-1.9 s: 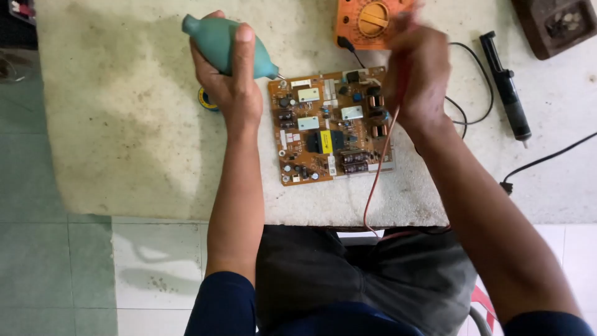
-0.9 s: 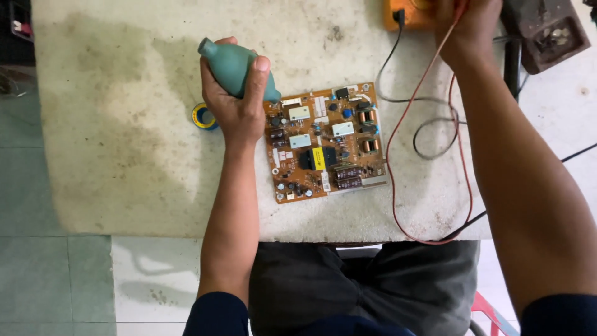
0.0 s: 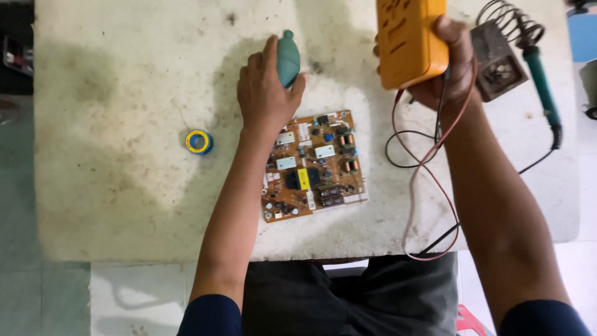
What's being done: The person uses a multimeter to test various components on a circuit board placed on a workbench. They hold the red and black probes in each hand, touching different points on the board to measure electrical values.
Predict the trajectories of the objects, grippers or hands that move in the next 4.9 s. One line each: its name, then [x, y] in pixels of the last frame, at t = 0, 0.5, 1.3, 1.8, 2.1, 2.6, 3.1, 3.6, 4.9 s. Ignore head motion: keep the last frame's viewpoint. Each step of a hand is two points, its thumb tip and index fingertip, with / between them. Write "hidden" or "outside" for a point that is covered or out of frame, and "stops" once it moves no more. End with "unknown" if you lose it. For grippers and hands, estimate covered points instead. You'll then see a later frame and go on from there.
green rubber air blower: [287, 60] [278, 67] stops
orange analog multimeter: [410, 37] [441, 59] [395, 76] [401, 123] [387, 140] [465, 84] [460, 97] [464, 84] [393, 62]
red test probe: hidden hidden [451, 85] [441, 107] [427, 122] hidden hidden hidden [407, 91]
left hand: [306, 76]/[272, 36] [403, 66]/[404, 45] [346, 47]/[385, 45] [365, 104]/[401, 81] [358, 125]/[395, 94] [370, 118]/[372, 107] [416, 102]/[429, 49] [428, 141]/[421, 101] [356, 41]/[343, 29]
right hand: [439, 26]/[388, 11] [476, 65]/[408, 39] [401, 145]/[445, 102] [407, 166]/[427, 128] [390, 173]/[418, 140] [476, 116]/[435, 80] [491, 103]/[420, 99] [496, 93]/[421, 69] [356, 103]/[402, 84]

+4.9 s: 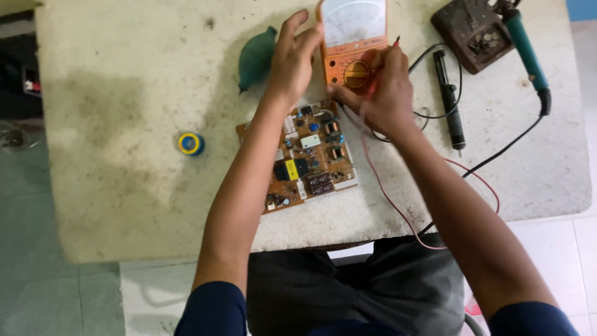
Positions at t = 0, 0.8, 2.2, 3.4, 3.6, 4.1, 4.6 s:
orange analog multimeter: [354, 47] [350, 91] stops
red test probe: [379, 75] [409, 129] [381, 275] [421, 223] [346, 205] [369, 161] [378, 163]
black test probe: hidden hidden [335, 245] [183, 251] [230, 215] [221, 169] [218, 156]
blue and yellow solder spool: [190, 144] [198, 147] [204, 156] stops
left hand: [320, 30]/[310, 20] [208, 141]/[198, 128] [336, 272]/[322, 225] [150, 276]/[179, 241] [226, 220]/[220, 211] [233, 170]/[227, 164] [223, 157]/[220, 150]
right hand: [330, 91]/[374, 68] [393, 114]/[392, 109] [350, 265]/[356, 263] [402, 186]/[400, 181] [334, 201]/[322, 189] [360, 156]/[352, 141] [364, 157]/[359, 141]

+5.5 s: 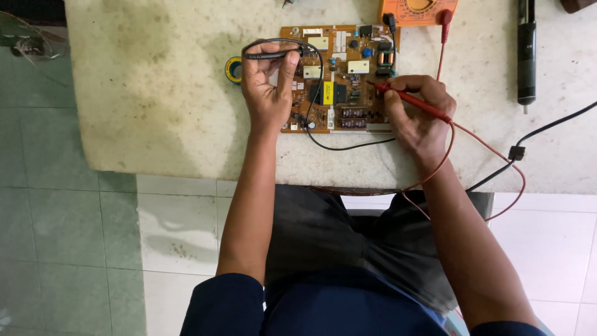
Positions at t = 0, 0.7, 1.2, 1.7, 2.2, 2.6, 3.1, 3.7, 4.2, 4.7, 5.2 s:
black test probe: [276, 54] [284, 54] [283, 56] [288, 59] [289, 59] [290, 59] [289, 59] [289, 58] [290, 59] stops
left hand: [292, 58]/[277, 49] [299, 59]/[286, 47] [298, 59]/[288, 52] [302, 61]/[293, 52] [304, 58]/[293, 54] [304, 59]/[294, 54] [303, 59]/[294, 54] [303, 59]/[293, 54] [303, 61]/[295, 55] stops

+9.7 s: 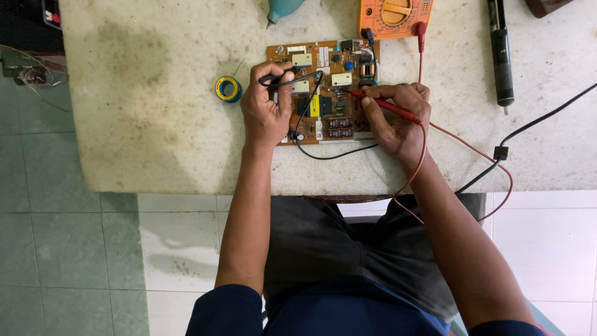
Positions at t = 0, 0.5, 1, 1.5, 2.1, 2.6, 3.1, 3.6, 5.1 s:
red test probe: [385, 105] [440, 101] [488, 76] [481, 60] [475, 62] [479, 61] [467, 57] [474, 58] [467, 56]
black test probe: [277, 75] [236, 79] [229, 76] [239, 73] stops
left hand: [289, 77]/[281, 72] [251, 74]/[234, 72] [236, 73]/[219, 69] [244, 70]/[244, 65] stops
right hand: [366, 100]/[365, 98] [423, 86]/[424, 83] [466, 60]/[479, 55] [467, 46]/[473, 38] [461, 52]/[462, 45] [462, 52]/[463, 44] [455, 47]/[455, 40] [460, 46]/[460, 40] [456, 47]/[454, 40]

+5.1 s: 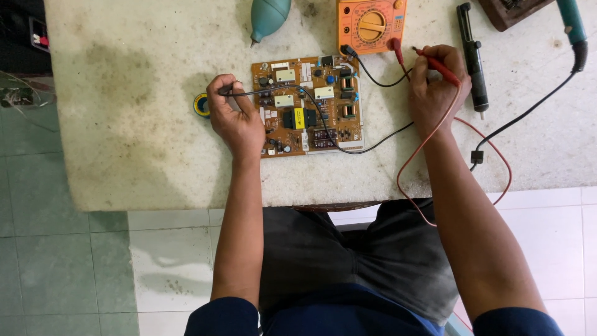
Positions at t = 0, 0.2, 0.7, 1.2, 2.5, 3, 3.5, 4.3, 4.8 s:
red test probe: [438, 67] [439, 67] [439, 68] [464, 74] [387, 104] [389, 105] [390, 104] [389, 104] [388, 109]
black test probe: [227, 90] [227, 89] [228, 90] [217, 95] [312, 108] stops
left hand: [233, 85]/[234, 81] [234, 85]/[234, 81] [236, 87]/[233, 81] [229, 92]/[222, 85] [322, 110]/[320, 107] stops
right hand: [428, 59]/[425, 53] [427, 59]/[425, 53] [427, 60]/[426, 52] [449, 65]/[452, 59] [355, 104]/[362, 97] stops

